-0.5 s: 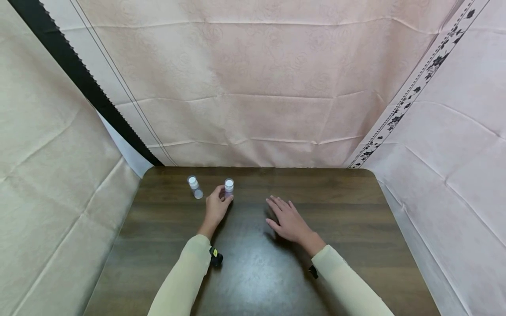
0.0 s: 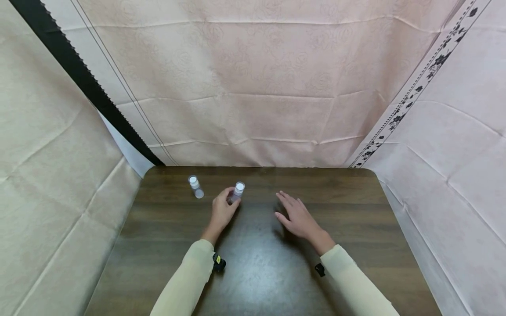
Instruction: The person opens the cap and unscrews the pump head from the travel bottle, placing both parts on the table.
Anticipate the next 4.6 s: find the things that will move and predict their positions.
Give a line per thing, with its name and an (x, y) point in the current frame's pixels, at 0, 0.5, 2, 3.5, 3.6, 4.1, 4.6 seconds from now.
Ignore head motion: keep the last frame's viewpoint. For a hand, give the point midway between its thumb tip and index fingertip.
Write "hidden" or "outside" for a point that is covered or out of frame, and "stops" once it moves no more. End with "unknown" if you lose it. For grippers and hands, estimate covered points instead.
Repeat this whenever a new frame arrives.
clear plastic travel bottle: (235, 196) (244, 200) (267, 208) (268, 213) (268, 213) (260, 213) (255, 210)
clear plastic cap: (240, 185) (255, 192) (283, 207) (285, 210) (286, 211) (290, 208) (288, 200)
white pump head: (239, 189) (252, 194) (278, 207) (280, 211) (280, 212) (272, 210) (267, 205)
left hand: (236, 194) (246, 197) (264, 207) (267, 211) (267, 212) (260, 212) (256, 210)
right hand: (274, 203) (277, 199) (275, 205) (278, 209) (279, 210) (285, 206) (285, 201)

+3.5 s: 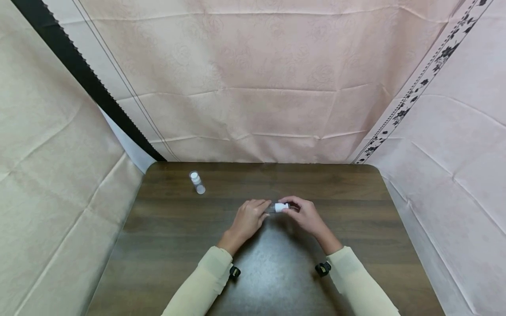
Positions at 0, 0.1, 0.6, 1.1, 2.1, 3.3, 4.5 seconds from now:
clear plastic travel bottle: (269, 209) (269, 209) (261, 209) (256, 206) (253, 207) (255, 208) (266, 209)
clear plastic cap: (286, 206) (287, 207) (291, 204) (289, 197) (280, 192) stops
white pump head: (281, 207) (281, 208) (273, 206) (268, 201) (264, 202) (267, 202) (276, 207)
left hand: (269, 208) (268, 208) (261, 209) (257, 206) (254, 207) (256, 207) (264, 206)
right hand: (279, 206) (280, 206) (286, 203) (286, 197) (277, 195) (282, 191) (276, 202)

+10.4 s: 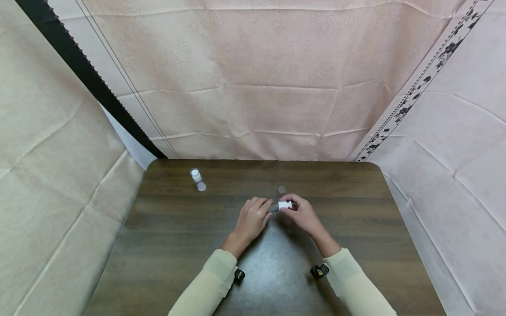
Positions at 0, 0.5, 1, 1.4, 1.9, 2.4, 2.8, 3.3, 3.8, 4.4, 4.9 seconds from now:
white pump head: (285, 205) (286, 205) (286, 205) (287, 205) (287, 202) (295, 194) (299, 189) (297, 188) stops
right hand: (279, 205) (280, 205) (280, 202) (281, 202) (285, 201) (292, 193) (298, 188) (296, 188) stops

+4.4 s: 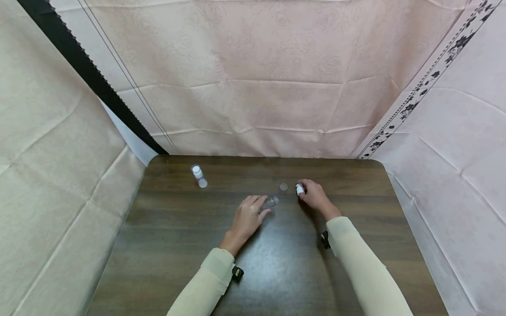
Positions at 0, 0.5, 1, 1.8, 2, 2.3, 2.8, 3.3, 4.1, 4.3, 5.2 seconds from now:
clear plastic travel bottle: (268, 204) (267, 202) (264, 193) (264, 183) (264, 182) (264, 184) stops
left hand: (267, 203) (265, 201) (264, 192) (265, 182) (265, 182) (265, 184) (259, 184) (241, 186) (199, 188) (193, 185) (198, 176)
right hand: (297, 188) (297, 188) (301, 191) (292, 210) (290, 215) (288, 218) (284, 216) (272, 216) (249, 217) (245, 216) (233, 217)

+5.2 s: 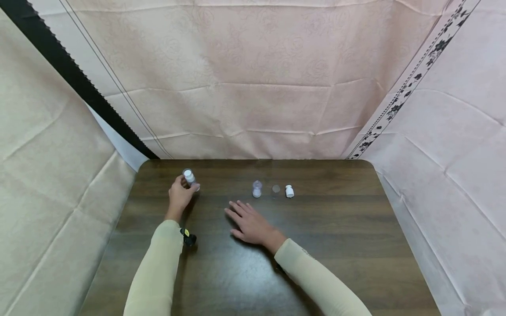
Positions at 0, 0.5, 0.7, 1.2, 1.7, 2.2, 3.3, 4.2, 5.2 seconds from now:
clear travel bottle with white pump and cap: (191, 180) (192, 181) (192, 181) (200, 188) (211, 193) (231, 202) (266, 212) (269, 215) (271, 219)
left hand: (189, 180) (193, 183) (194, 183) (200, 190) (212, 194) (229, 202) (257, 211) (262, 215) (265, 219)
right hand: (226, 220) (226, 219) (228, 217) (241, 214) (256, 212) (266, 209) (269, 210) (274, 214) (277, 217)

